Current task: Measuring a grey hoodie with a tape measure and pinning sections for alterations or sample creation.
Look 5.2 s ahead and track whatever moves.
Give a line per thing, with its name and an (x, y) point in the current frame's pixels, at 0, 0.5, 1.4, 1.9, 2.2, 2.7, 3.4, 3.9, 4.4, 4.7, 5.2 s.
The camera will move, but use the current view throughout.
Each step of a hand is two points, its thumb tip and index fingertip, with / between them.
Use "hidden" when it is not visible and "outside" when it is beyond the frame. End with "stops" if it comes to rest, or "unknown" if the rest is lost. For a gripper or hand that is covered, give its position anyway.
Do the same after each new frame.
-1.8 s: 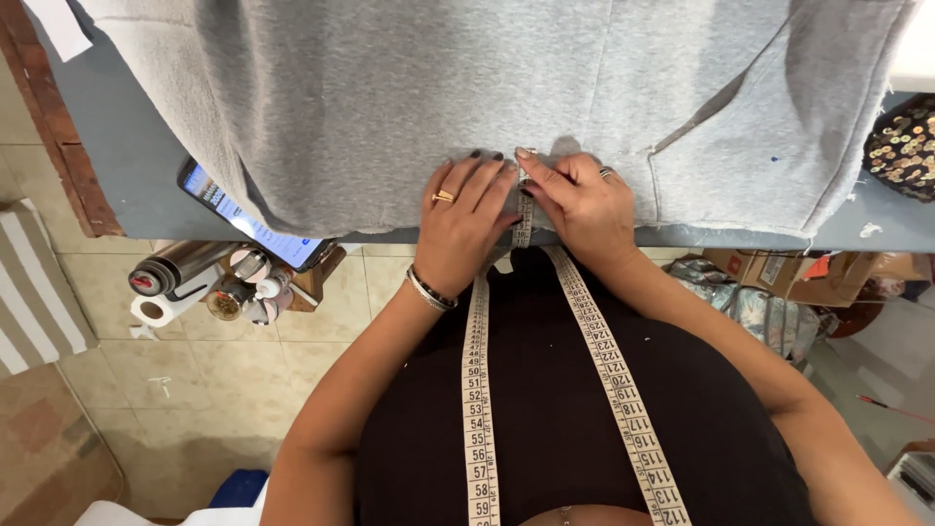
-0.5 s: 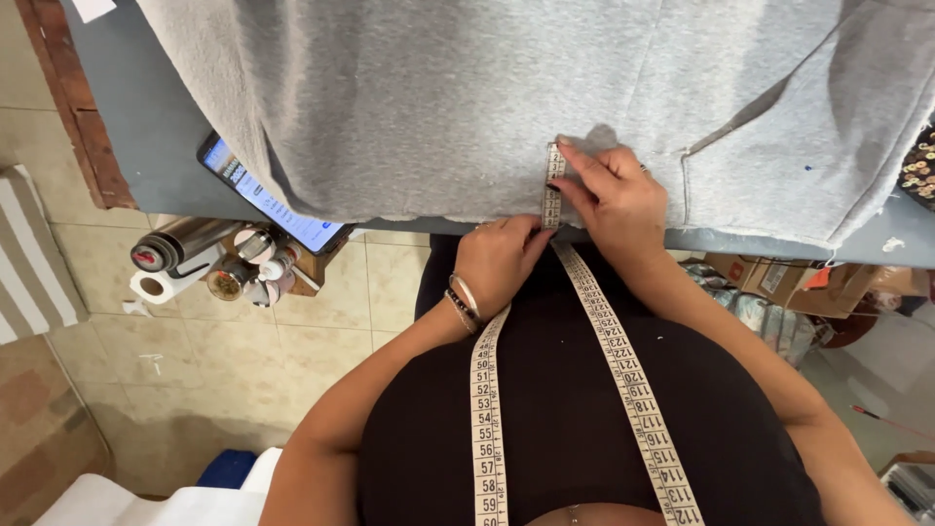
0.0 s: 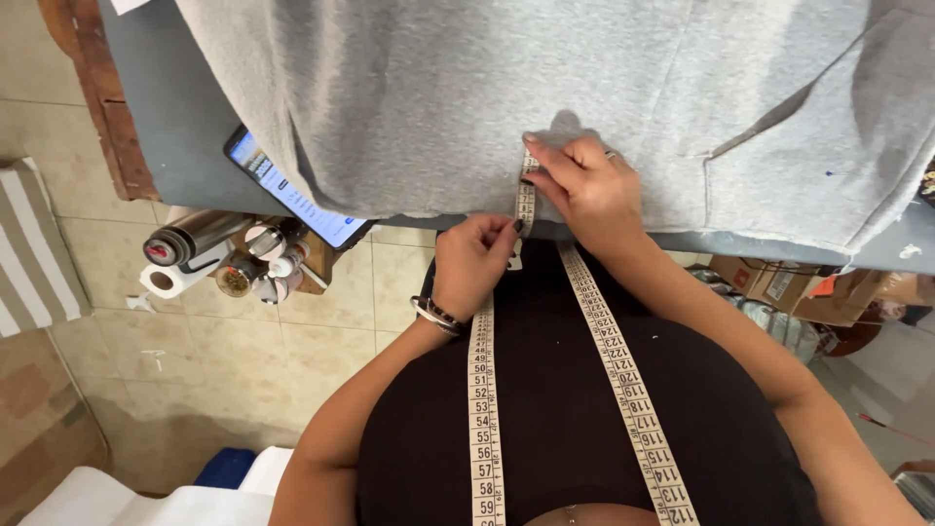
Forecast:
white tape measure: (524, 202) (496, 203) (495, 203) (494, 204) (495, 203) (499, 209) (518, 195) (521, 202) (500, 215) (493, 213) (476, 211)
left hand: (513, 223)/(514, 226) (478, 225)/(480, 226) (476, 227)/(478, 231) (479, 229)/(478, 235) (484, 231)/(478, 235) (501, 196)/(504, 159) (517, 198)/(523, 161) (518, 196)/(526, 163) (505, 194)/(506, 162) (495, 192)/(497, 161) (475, 187)/(481, 163)
right hand: (530, 172)/(531, 142) (501, 168)/(498, 139) (503, 169)/(498, 140) (500, 173)/(499, 145) (500, 174)/(498, 146) (507, 174)/(504, 141) outside outside outside (536, 160)/(530, 143) (539, 145)/(533, 143)

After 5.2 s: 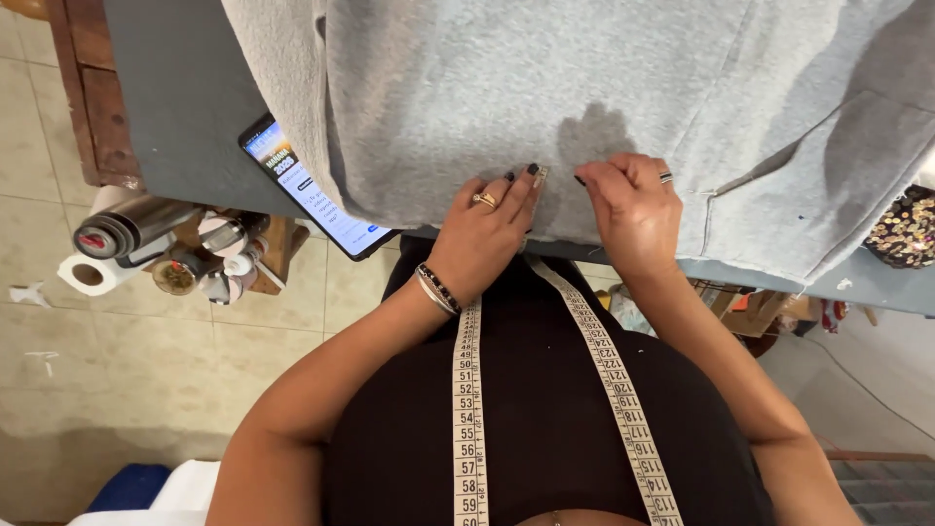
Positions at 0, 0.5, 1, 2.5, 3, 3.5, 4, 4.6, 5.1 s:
sewing pin: (573, 172) (558, 169) (558, 168) (544, 169) (553, 169) stops
left hand: (526, 210)/(536, 188) (522, 206)/(538, 183) (520, 207)/(543, 181) (520, 211)/(542, 182) (533, 213)/(550, 181) (530, 217)/(550, 177) stops
right hand: (588, 175)/(583, 172) (576, 171)/(570, 169) (574, 171)/(569, 168) (553, 163)/(550, 163) (579, 201)/(579, 182) (562, 252)/(548, 247) (563, 258)/(543, 254) (557, 261)/(544, 257) (553, 261)/(547, 258)

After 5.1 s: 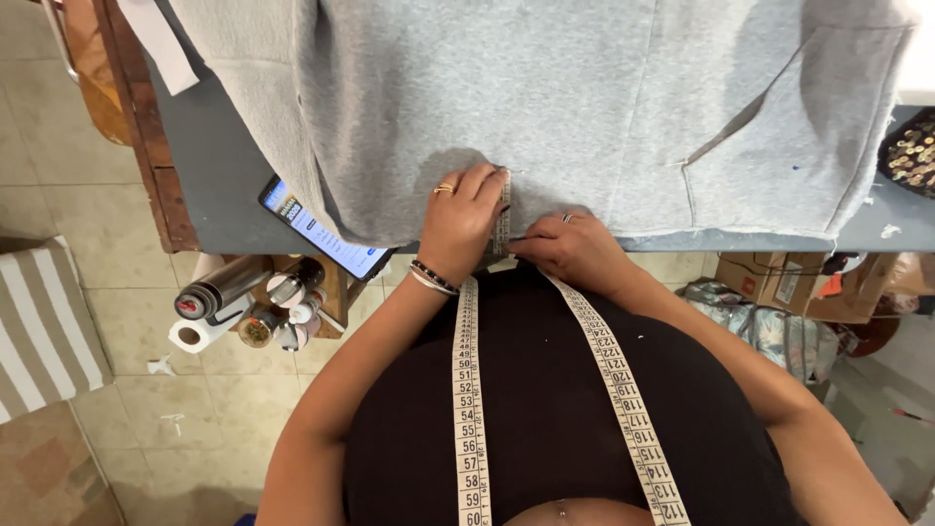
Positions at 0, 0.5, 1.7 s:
white tape measure: (503, 228) (478, 251) (519, 250)
grey hoodie: (544, 114) (544, 114) (579, 61)
left hand: (502, 205)/(503, 173) (477, 224)/(476, 215) (499, 181)/(495, 174)
right hand: (517, 249)/(514, 248) (586, 142)/(601, 104) (604, 181)/(594, 176)

